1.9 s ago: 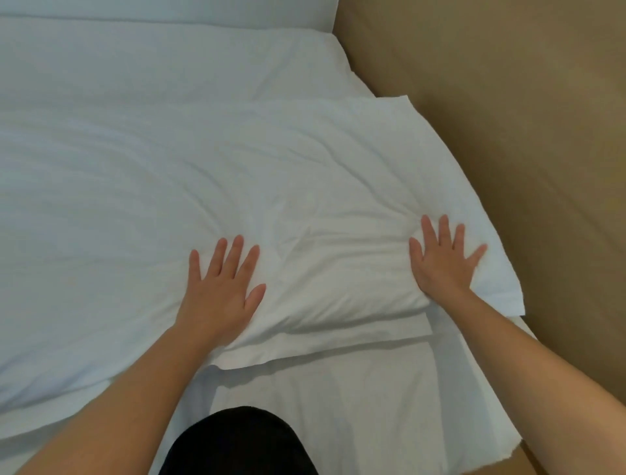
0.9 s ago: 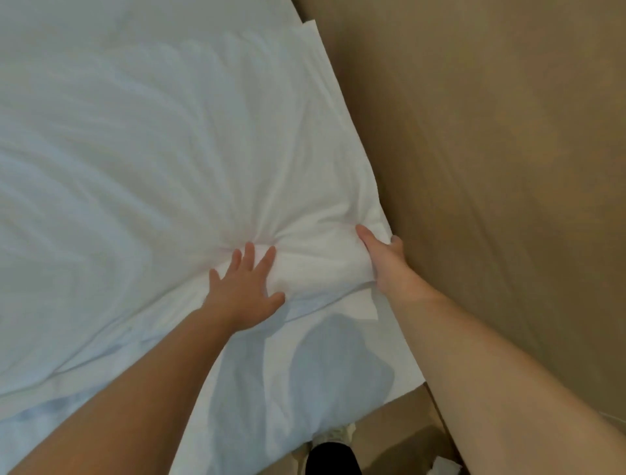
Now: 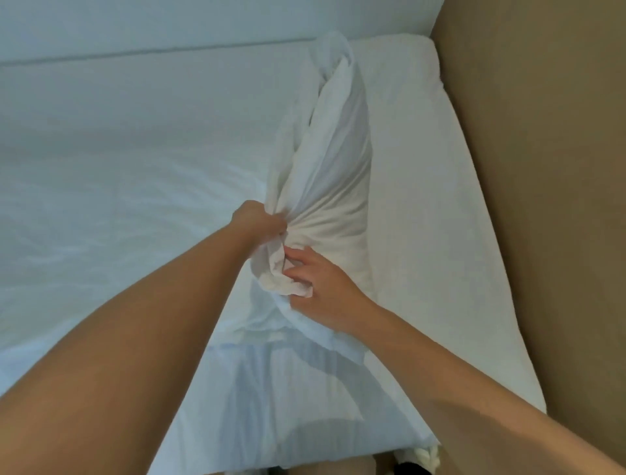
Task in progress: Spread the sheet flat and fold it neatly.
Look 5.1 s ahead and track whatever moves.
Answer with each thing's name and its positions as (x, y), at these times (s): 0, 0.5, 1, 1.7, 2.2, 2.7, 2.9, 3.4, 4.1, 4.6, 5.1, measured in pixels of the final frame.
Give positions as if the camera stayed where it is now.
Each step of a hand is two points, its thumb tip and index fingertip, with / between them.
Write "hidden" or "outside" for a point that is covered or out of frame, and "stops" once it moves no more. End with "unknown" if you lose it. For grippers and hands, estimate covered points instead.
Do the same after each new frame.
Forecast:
white bed sheet: (196, 211) (141, 241) (122, 251) (89, 244) (99, 251) (121, 249) (131, 263) (136, 287) (126, 282) (17, 293) outside
left hand: (286, 226)/(274, 227) (91, 248)/(82, 254) (114, 290)/(97, 295) (39, 263)/(26, 262) (38, 306)/(75, 318) (75, 316)/(69, 324) (106, 336)/(99, 338) (130, 354)/(85, 375) (139, 343)/(146, 308) outside outside
right hand: (289, 292)/(277, 288) (190, 295)/(199, 257) (201, 299)/(208, 262) (138, 283)/(157, 254) (226, 302)/(275, 303) (254, 291)/(278, 287) (287, 305)/(312, 303) (291, 337)/(318, 308) (223, 335)/(237, 301) (41, 379)/(50, 343) outside

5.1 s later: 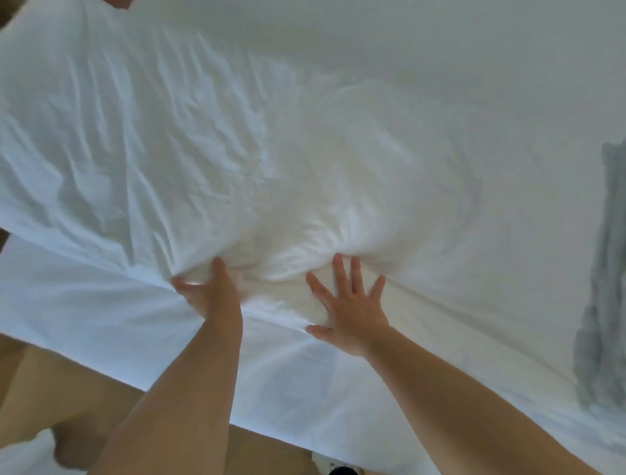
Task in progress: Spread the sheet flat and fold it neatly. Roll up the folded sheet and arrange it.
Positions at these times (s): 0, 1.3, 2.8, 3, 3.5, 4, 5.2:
white bed sheet: (303, 206) (286, 175) (605, 267) (586, 272) (596, 243) (579, 244) (486, 228)
left hand: (218, 256)/(179, 275) (96, 191)/(140, 207) (484, 426)/(482, 338) (381, 373)/(429, 368) (421, 342)/(453, 336) (456, 306)/(466, 260) (437, 217)/(430, 173)
right hand: (307, 323)/(310, 271) (223, 260)/(241, 203) outside outside/(611, 300) outside outside (565, 214)/(559, 241)

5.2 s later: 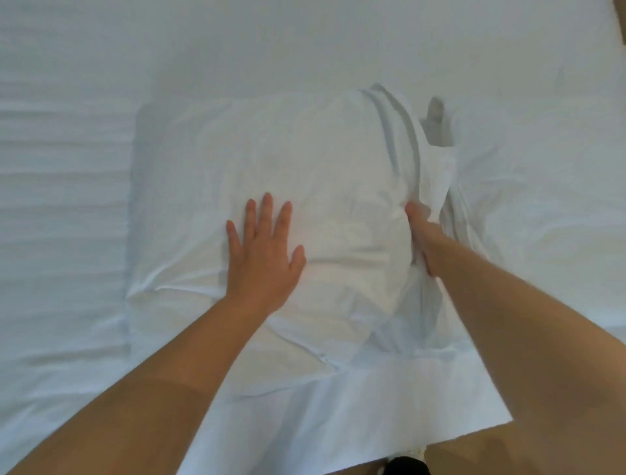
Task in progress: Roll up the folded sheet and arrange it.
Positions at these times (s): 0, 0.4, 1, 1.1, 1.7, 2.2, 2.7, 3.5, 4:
white bed sheet: (352, 225) (387, 224) (375, 220) (376, 212) (366, 188) (369, 195) (403, 231) (429, 260) (432, 264)
left hand: (299, 245)/(283, 203) (365, 274)/(344, 237) (363, 169)/(344, 140) (353, 159)/(333, 132) (346, 115)/(336, 103) (328, 127)/(319, 108) (366, 200)/(347, 171) (392, 247)/(376, 211) (386, 254)/(371, 218)
right hand: (399, 196)/(409, 212) (417, 209)/(415, 206) (408, 97)/(404, 100) (423, 99)/(417, 98) (387, 97)/(370, 101) (402, 106)/(400, 108) (432, 181)/(424, 189) (438, 344)/(452, 339) (460, 333)/(464, 330)

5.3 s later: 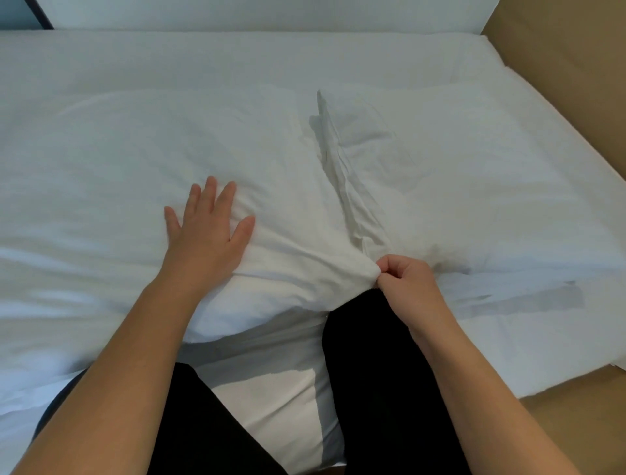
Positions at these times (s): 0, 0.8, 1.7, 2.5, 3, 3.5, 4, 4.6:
white bed sheet: (298, 206) (296, 202) (292, 206) (291, 206) (291, 198) (309, 202) (325, 184) (319, 195)
left hand: (245, 214)/(228, 181) (244, 209)/(221, 175) (242, 198)/(218, 167) (243, 159)/(223, 134) (248, 146)/(230, 124) (307, 166)/(317, 162) (337, 211)/(334, 191) (321, 249)/(314, 221)
right hand: (381, 283)/(368, 285) (345, 214)/(346, 243) (315, 144)/(318, 160) (303, 115)/(299, 139) (306, 105)/(301, 130) (324, 149)/(322, 156) (350, 183)/(347, 164) (340, 256)/(334, 232)

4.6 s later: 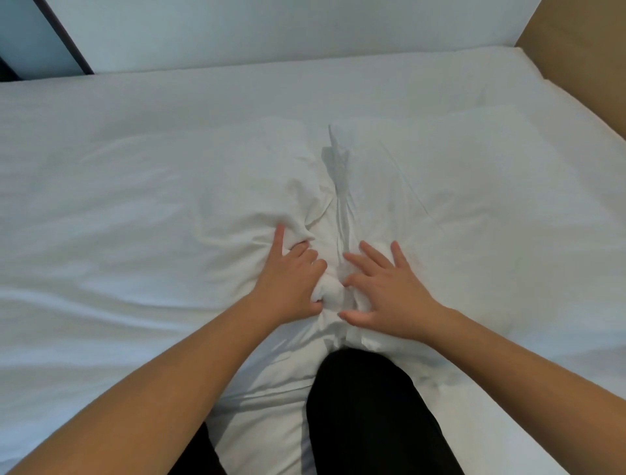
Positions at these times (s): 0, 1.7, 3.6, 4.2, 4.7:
white bed sheet: (323, 240) (348, 245) (561, 159) (533, 190) (486, 189)
left hand: (325, 298)/(319, 266) (325, 236)/(314, 198) outside/(596, 25) (545, 139)/(518, 102) (479, 122)/(454, 89)
right hand: (340, 314)/(340, 279) (405, 234)/(414, 199) outside (624, 174)/(625, 180) (527, 142)/(533, 113)

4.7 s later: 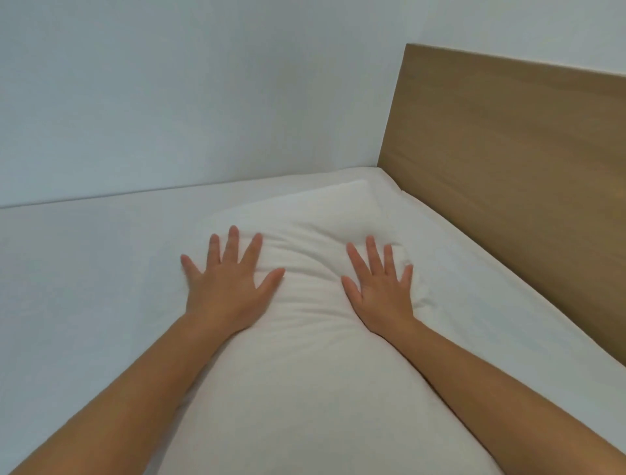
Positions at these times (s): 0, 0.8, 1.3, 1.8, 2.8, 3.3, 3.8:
white bed sheet: (313, 333) (321, 345) (307, 333) (403, 296) (399, 318) (373, 299) (346, 283)
left hand: (280, 268)/(259, 232) (296, 361)/(256, 324) (341, 416)/(263, 359) (424, 345)/(367, 313) (416, 292)/(379, 254) (351, 254)/(335, 225) (303, 217)/(280, 205)
right hand: (346, 276)/(351, 244) (365, 330)/(366, 297) (424, 324)/(448, 342) (535, 270)/(523, 284) (411, 279)/(415, 249) (380, 255)/(375, 230) (380, 204)/(378, 192)

